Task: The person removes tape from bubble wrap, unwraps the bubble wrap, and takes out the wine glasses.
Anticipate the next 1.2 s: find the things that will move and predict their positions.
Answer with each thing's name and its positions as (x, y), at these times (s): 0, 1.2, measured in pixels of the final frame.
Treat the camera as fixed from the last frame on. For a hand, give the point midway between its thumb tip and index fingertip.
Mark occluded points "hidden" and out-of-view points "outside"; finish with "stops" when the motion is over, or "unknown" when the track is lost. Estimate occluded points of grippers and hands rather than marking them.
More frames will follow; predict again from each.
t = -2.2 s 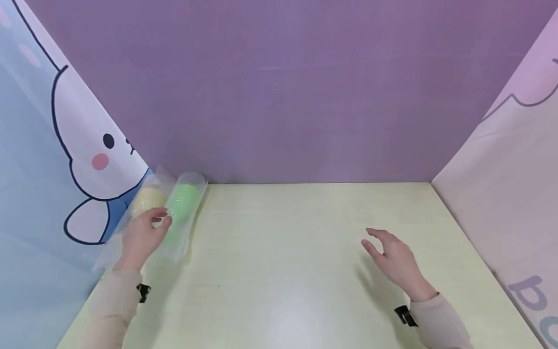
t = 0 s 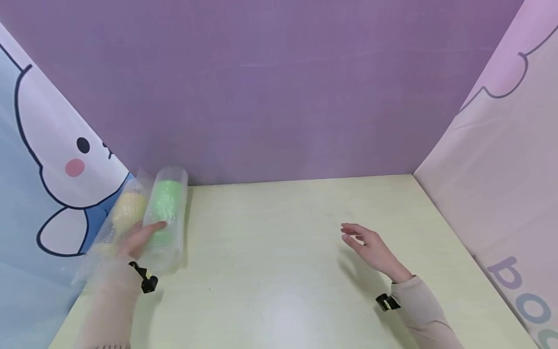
right hand: (340, 230) (312, 232)

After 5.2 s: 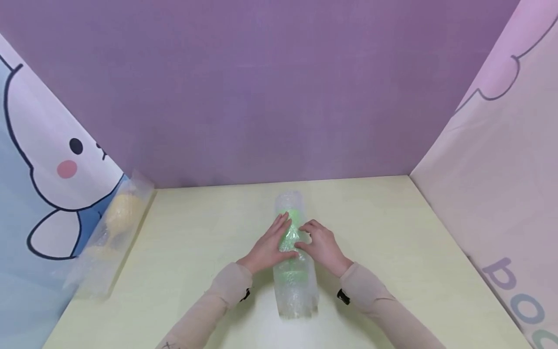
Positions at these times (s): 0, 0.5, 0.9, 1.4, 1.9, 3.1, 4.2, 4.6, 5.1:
right hand: (295, 239) (297, 240) (299, 239) (300, 237) (299, 237) (300, 233) (304, 233) (315, 231) (326, 236)

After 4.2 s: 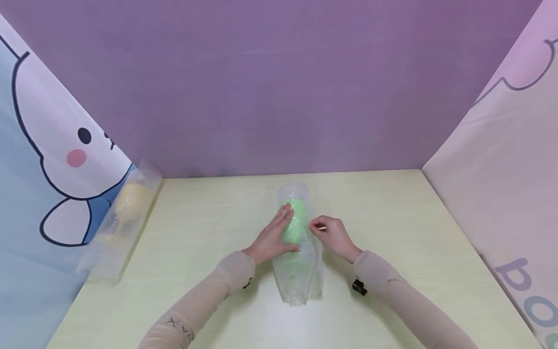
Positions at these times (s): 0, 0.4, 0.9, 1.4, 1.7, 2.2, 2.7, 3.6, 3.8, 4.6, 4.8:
green plastic wine glass: (296, 227) (296, 226) (295, 226) (295, 226) (295, 226) (296, 223) (293, 222) (283, 223) (281, 223) (269, 222) (266, 222)
left hand: (295, 229) (296, 228) (295, 228) (294, 228) (294, 228) (293, 223) (301, 243) (284, 265) (278, 262) (236, 258) (229, 258)
right hand: (309, 227) (320, 225) (332, 231) (329, 237) (326, 246) (329, 245) stops

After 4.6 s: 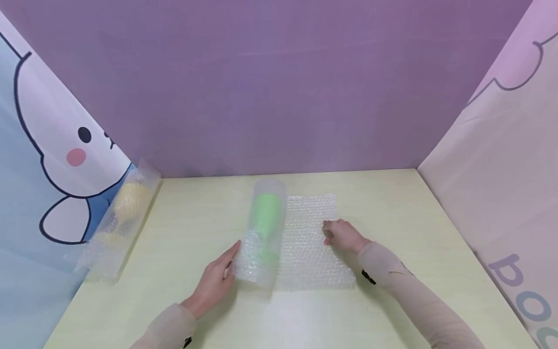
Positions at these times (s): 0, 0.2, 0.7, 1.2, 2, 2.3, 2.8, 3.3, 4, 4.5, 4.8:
green plastic wine glass: (268, 221) (264, 221) (275, 221) (278, 221) (291, 221) stops
clear bubble wrap sheet: (289, 239) (286, 239) (278, 239) (273, 240) (269, 240) (267, 240) (268, 239) (269, 239) stops
left hand: (235, 256) (228, 255) (217, 257) (204, 259) (189, 268) (186, 272) (183, 275) (188, 258) (231, 240) (231, 245) (231, 246)

